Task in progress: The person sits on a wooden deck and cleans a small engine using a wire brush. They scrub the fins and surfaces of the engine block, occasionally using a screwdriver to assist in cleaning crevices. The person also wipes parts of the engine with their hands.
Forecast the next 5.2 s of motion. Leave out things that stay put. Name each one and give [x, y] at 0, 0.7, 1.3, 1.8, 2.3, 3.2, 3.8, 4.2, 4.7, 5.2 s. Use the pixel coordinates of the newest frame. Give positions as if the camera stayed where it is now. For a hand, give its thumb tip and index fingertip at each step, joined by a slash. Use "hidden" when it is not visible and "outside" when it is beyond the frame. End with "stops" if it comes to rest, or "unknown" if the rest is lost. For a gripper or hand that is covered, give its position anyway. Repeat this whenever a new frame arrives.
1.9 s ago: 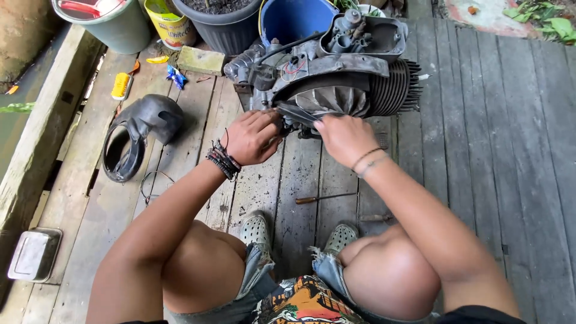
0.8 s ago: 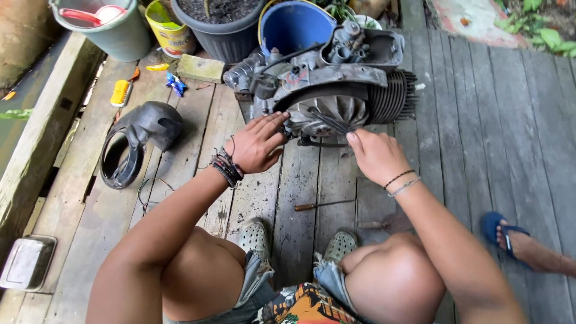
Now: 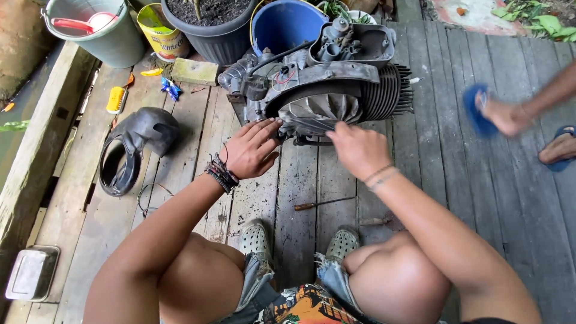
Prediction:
black wire brush: [313, 126] [293, 125] [309, 122] [301, 119] [303, 120] [290, 120] [329, 117] [326, 134] [327, 134] [313, 123]
left hand: [277, 152]/[276, 144] [274, 148]/[267, 143] [284, 149]/[281, 142] [282, 152]/[279, 143] [279, 150]/[278, 140] [282, 148]/[278, 143] [299, 141]/[298, 131] [277, 150]/[276, 143] stops
right hand: [329, 135]/[339, 134] [308, 142]/[313, 148] [326, 135]/[333, 140] [319, 131]/[324, 144] [320, 133]/[328, 146] [305, 128]/[318, 136] [342, 133]/[344, 140] [344, 145]/[352, 155] [347, 147]/[357, 153] [328, 134]/[339, 140]

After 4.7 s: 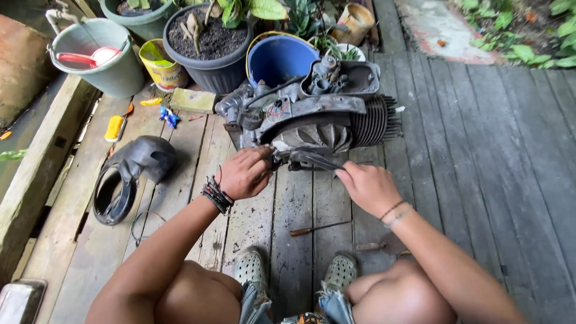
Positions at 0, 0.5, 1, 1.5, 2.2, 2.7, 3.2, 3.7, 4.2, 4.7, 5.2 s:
black wire brush: [320, 161] [306, 151] [318, 153] [310, 151] [313, 151] [320, 160] [310, 159] [303, 155] [323, 158] [305, 154] [295, 152]
left hand: [271, 172]/[270, 166] [272, 173]/[270, 166] [272, 177]/[267, 171] [272, 180]/[270, 170] [283, 176]/[279, 168] [279, 175]/[276, 168] [269, 170]/[263, 167] [263, 162]/[258, 161] [273, 163]/[268, 160] [275, 165]/[270, 160] [277, 171]/[279, 159]
right hand: [339, 174]/[349, 178] [320, 161]/[332, 167] [333, 167]/[345, 171] [326, 166]/[338, 171] [329, 163]/[339, 167] [340, 171]/[349, 178] [322, 171]/[334, 177] [318, 165]/[326, 173] [338, 171]/[345, 177] [321, 170]/[327, 182] [307, 160]/[315, 173]

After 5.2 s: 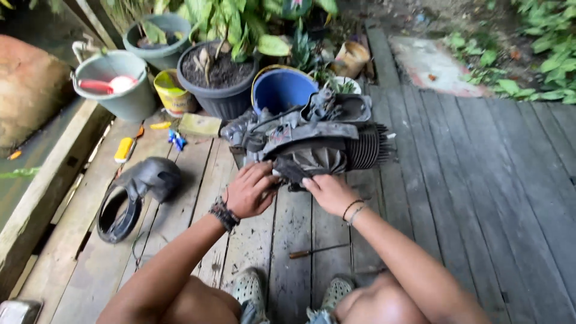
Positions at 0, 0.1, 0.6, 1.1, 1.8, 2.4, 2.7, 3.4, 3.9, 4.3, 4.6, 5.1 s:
black wire brush: [292, 173] [305, 173] [321, 178] [309, 165] [285, 168] [319, 174] [307, 174] [294, 172] [327, 187] [303, 177] [315, 181] [329, 183]
left hand: [276, 190]/[278, 179] [273, 193]/[279, 180] [284, 202]/[287, 187] [285, 201]/[284, 186] [285, 206]/[275, 194] [285, 195]/[272, 192] [278, 207]/[266, 201] [283, 199]/[273, 187] [280, 202]/[271, 191] [274, 207]/[266, 199] [279, 197]/[274, 189] [276, 203]/[273, 195]
right hand: [304, 180]/[311, 193] [318, 183]/[319, 197] [338, 184]/[337, 204] [325, 177]/[328, 191] [302, 178]/[306, 195] [333, 185]/[333, 201] [322, 184]/[323, 200] [312, 181]/[315, 196] [346, 193]/[352, 209] [320, 185]/[328, 197] [333, 189]/[346, 203] [348, 189]/[361, 204]

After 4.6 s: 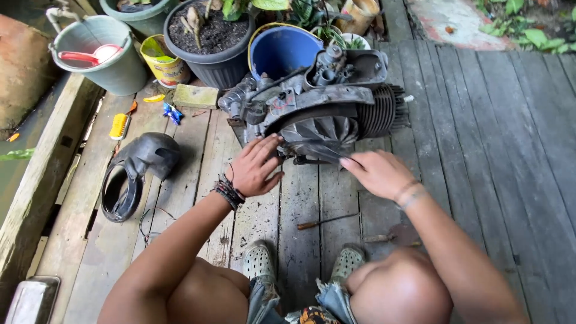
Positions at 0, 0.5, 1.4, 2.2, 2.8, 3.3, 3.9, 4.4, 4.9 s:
black wire brush: [324, 154] [340, 156] [342, 156] [338, 156] [303, 150] [331, 149] [334, 150] [310, 144] [340, 157]
left hand: [284, 171]/[279, 162] [282, 177]/[278, 169] [282, 167]/[280, 158] [282, 165]/[281, 158] [281, 174]/[277, 165] [282, 175]/[281, 166] [284, 175]/[285, 162] [288, 176]/[290, 161] [286, 183]/[283, 168]
right hand: [344, 162]/[358, 176] [360, 162]/[374, 178] [358, 163]/[373, 183] [354, 168]/[355, 184] [322, 159]/[336, 172] [350, 159]/[357, 177] [351, 158]/[355, 176] [325, 152]/[327, 165] [359, 168]/[360, 180]

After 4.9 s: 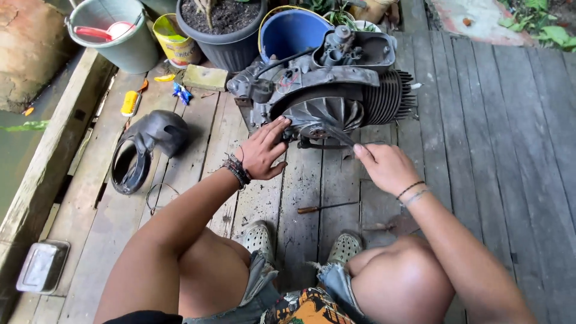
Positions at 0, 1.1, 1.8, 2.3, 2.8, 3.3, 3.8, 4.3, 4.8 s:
black wire brush: [339, 136] [332, 130] [304, 117] [318, 115] [347, 125] [324, 117] [344, 133] [343, 134] [363, 138]
left hand: [286, 161]/[284, 146] [291, 150]/[292, 138] [288, 158]/[285, 146] [289, 161]/[286, 147] [302, 150]/[302, 135] [305, 140]/[306, 127] [308, 139]/[310, 126] stops
right hand: [357, 147]/[358, 160] [352, 147]/[359, 163] [316, 129]/[328, 141] [331, 132]/[341, 146] [359, 139]/[362, 152] [339, 131]/[336, 147] [361, 147]/[357, 163] [359, 148]/[355, 168] [375, 153]/[366, 174]

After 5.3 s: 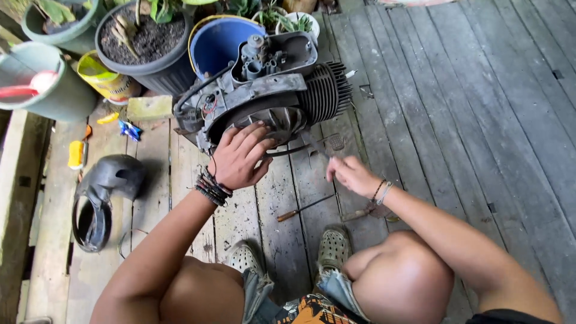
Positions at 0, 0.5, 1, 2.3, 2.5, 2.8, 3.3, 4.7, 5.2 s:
black wire brush: [317, 147] [310, 162] [298, 172] [228, 133] [246, 109] [237, 115] [259, 109] [208, 144] [254, 165]
left hand: [272, 157]/[273, 141] [259, 158]/[260, 146] [232, 176]/[232, 167] [190, 150]/[182, 143] [195, 155]/[189, 147] [189, 149]/[181, 142] [186, 146]/[179, 140] [142, 144]/[137, 142] [144, 142]/[139, 142]
right hand: [334, 157]/[329, 181] [324, 170]/[327, 193] [313, 179]/[321, 197] [258, 131]/[259, 135] [280, 100]/[277, 105] [270, 101]/[270, 111] [291, 106]/[285, 108] [234, 148]/[230, 146] [275, 180]/[267, 171]

